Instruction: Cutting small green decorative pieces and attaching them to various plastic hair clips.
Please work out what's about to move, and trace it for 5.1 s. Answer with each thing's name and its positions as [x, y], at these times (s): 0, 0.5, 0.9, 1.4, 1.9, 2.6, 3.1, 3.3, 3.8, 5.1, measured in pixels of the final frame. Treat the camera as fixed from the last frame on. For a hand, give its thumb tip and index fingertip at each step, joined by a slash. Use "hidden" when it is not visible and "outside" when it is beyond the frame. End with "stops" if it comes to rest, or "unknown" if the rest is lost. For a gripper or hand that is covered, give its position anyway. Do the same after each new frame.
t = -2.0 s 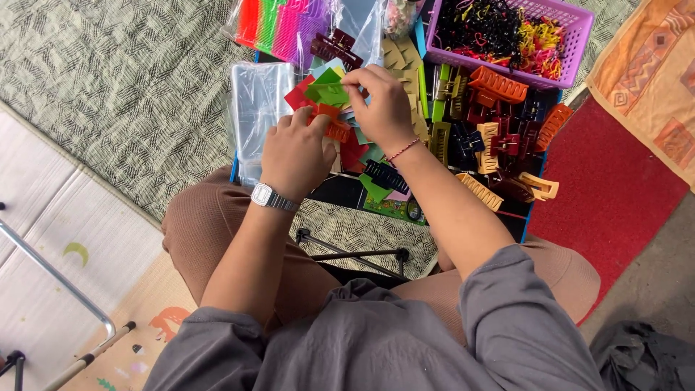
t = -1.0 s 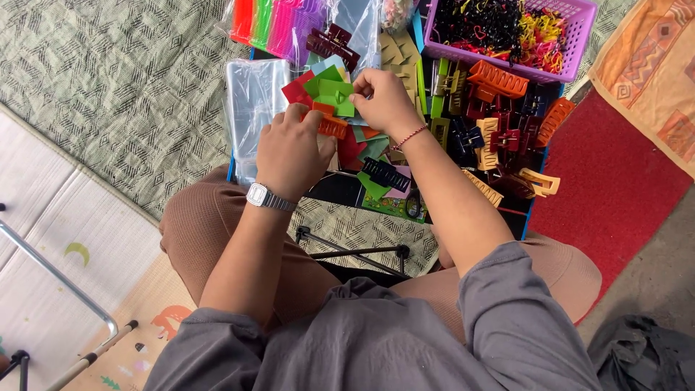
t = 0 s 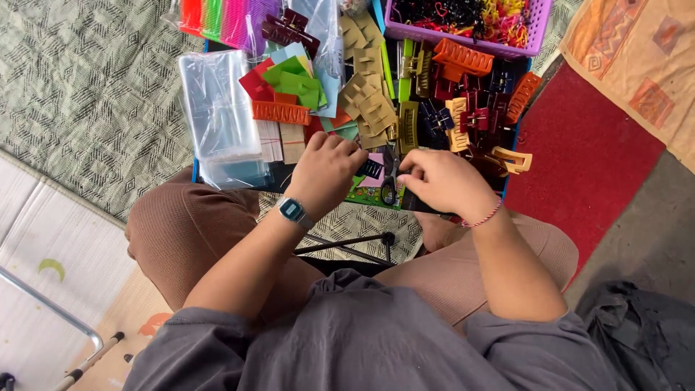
green paper square: [357, 180] [346, 165] [359, 160] [368, 165] [412, 148] [383, 150] [387, 162] [386, 160] [381, 145] [396, 153]
navy claw hair clip: [368, 168] [344, 128] [346, 135] [348, 141] [363, 160] hidden hidden hidden hidden [356, 160]
left hand: [347, 182]/[357, 160] [334, 149]/[333, 122] [335, 154]/[337, 127] [337, 161]/[339, 135] [355, 180]/[357, 151] [375, 156]/[370, 149] [365, 154]/[385, 152] [381, 164]/[387, 149] [384, 155]/[370, 131] [299, 109]/[288, 84]
right hand: [405, 180]/[402, 171] [349, 196]/[352, 180] [365, 183]/[364, 180] [395, 177]/[393, 174] [430, 147]/[433, 135] [401, 155]/[401, 145] [417, 159]/[401, 148] [398, 161]/[398, 147] [388, 163]/[395, 140] [402, 148]/[403, 145]

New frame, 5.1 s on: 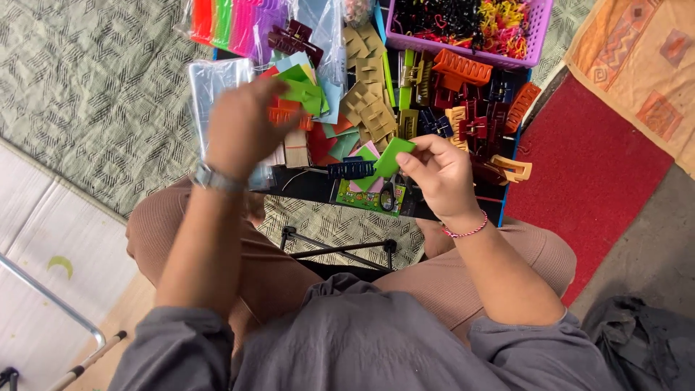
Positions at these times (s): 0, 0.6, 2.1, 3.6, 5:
green paper square: [393, 157] [391, 156] [419, 140] [401, 138] [388, 144]
left hand: [300, 114]/[289, 90] [308, 98]/[303, 73] [86, 155]/[89, 141] [352, 145]/[347, 118] [381, 145]/[379, 143]
right hand: [399, 153]/[400, 149] [398, 157]/[398, 152] [425, 136]/[426, 134] [408, 141]/[407, 136] [398, 144]/[398, 147]

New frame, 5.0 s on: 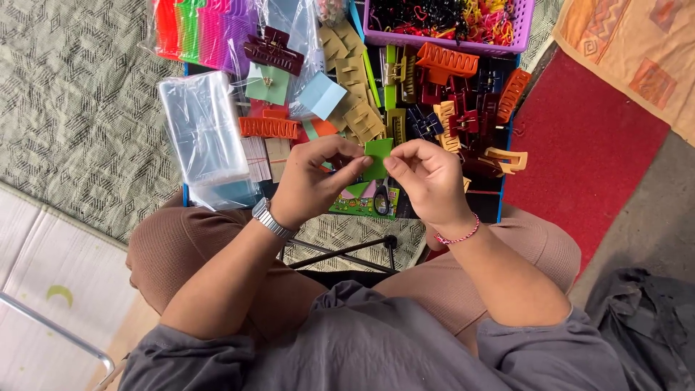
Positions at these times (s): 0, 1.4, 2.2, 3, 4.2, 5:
green paper square: [377, 157] [322, 124] [329, 124] [367, 158] [349, 116] [353, 119]
black-handled scissors: [383, 199] [388, 188] [389, 192] [419, 154] [413, 170] [418, 164]
left hand: [369, 160]/[367, 158] [340, 139]/[330, 131] [344, 141]/[333, 125] [375, 181]/[369, 175] [344, 137]/[333, 145] [342, 137]/[333, 150]
right hand: [387, 156]/[388, 158] [394, 197]/[405, 186] [383, 208]/[398, 177] [386, 161]/[390, 160] [425, 180]/[376, 134] [395, 164]/[375, 152]

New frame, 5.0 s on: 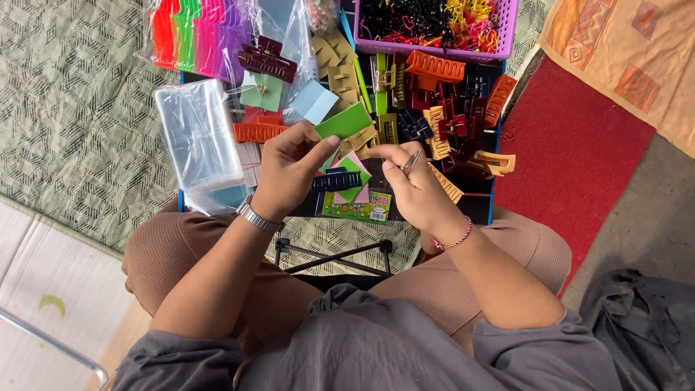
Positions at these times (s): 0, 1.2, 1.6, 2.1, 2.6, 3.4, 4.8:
green paper square: [344, 122] [337, 118] [354, 138] [358, 144] stops
black-handled scissors: [409, 165] [369, 188] [369, 189] [367, 187] [367, 186] [362, 183] [367, 187]
left hand: [334, 140]/[326, 152] [328, 132]/[317, 152] [344, 150]/[327, 167] [357, 163]/[341, 178] [355, 160]/[338, 175] [345, 157]/[328, 173] [343, 160]/[325, 174]
right hand: [387, 165]/[367, 154] [354, 217]/[345, 173] [346, 210]/[342, 179] [343, 204]/[341, 176] [344, 204]/[342, 181] [341, 206]/[339, 182] [345, 210]/[340, 184]

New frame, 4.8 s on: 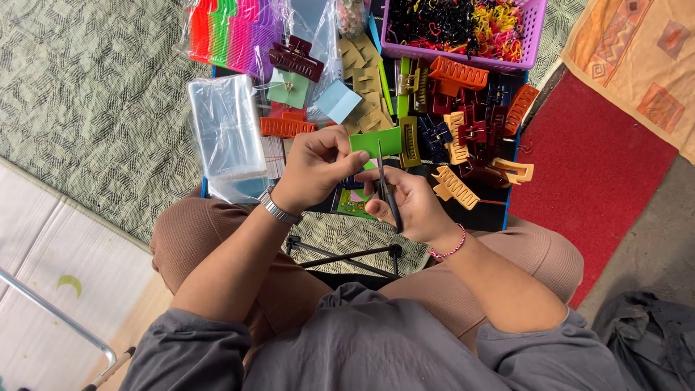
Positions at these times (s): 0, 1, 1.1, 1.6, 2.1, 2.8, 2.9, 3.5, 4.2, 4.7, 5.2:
green paper square: [376, 143] [369, 131] [354, 113] [356, 123] [362, 130] [382, 163] [384, 162] [380, 159] [389, 154] [389, 156] [329, 99]
black-handled scissors: [386, 186] [385, 192] [400, 184] [402, 186] [389, 186] [390, 201] stops
left hand: [365, 156]/[347, 169] [356, 142]/[341, 156] [346, 131]/[334, 147] [342, 138]/[326, 121] [355, 143]/[350, 138] [367, 165]/[359, 157] [372, 166]/[365, 160] [368, 158]/[364, 158] [379, 168]/[378, 156] [381, 166]/[377, 154] [312, 105]/[311, 107]
right hand: [364, 206]/[359, 181] [363, 226]/[369, 170] [373, 212]/[391, 163] [392, 203]/[422, 179] [393, 204]/[405, 193] [384, 177]/[389, 181] [383, 174]/[395, 179] [394, 158]/[402, 174] [395, 158]/[394, 160] [392, 161]/[392, 161] [393, 164]/[397, 151]

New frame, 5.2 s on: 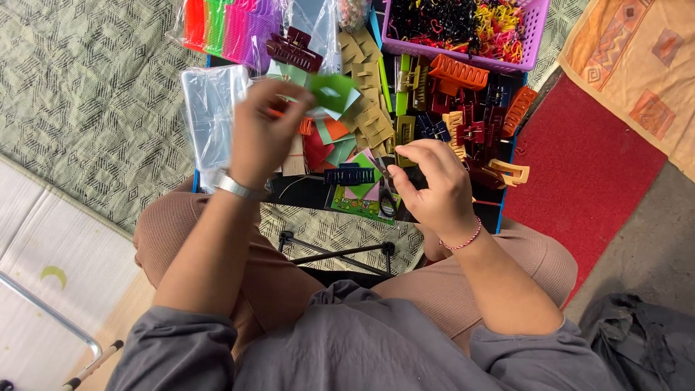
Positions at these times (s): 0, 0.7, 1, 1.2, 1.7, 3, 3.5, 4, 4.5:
green paper square: [331, 95] [268, 73] [263, 79] [266, 86] [271, 90] [265, 97] [265, 97] [265, 97] hidden
orange claw hair clip: [298, 119] [298, 119] [275, 119] [281, 121] [282, 113] [293, 124] stops
light blue paper square: [335, 94] [335, 94] [335, 94] [335, 94] [335, 94] [307, 72] [289, 85] [293, 94] [305, 94]
left hand: [312, 101]/[310, 102] [253, 76]/[254, 80] [251, 81]/[251, 85] [257, 91]/[256, 94] [258, 100]/[259, 106] [273, 96]/[253, 98] [277, 108]/[252, 101] [278, 112]/[250, 102] [309, 113]/[292, 103]
right hand: [393, 164]/[398, 150] [337, 156]/[338, 143] [296, 136]/[291, 111] [307, 129]/[300, 107] [304, 124]/[302, 103] [321, 69]/[322, 72] [304, 72]/[295, 76] [306, 87]/[304, 84] [369, 142]/[367, 129]

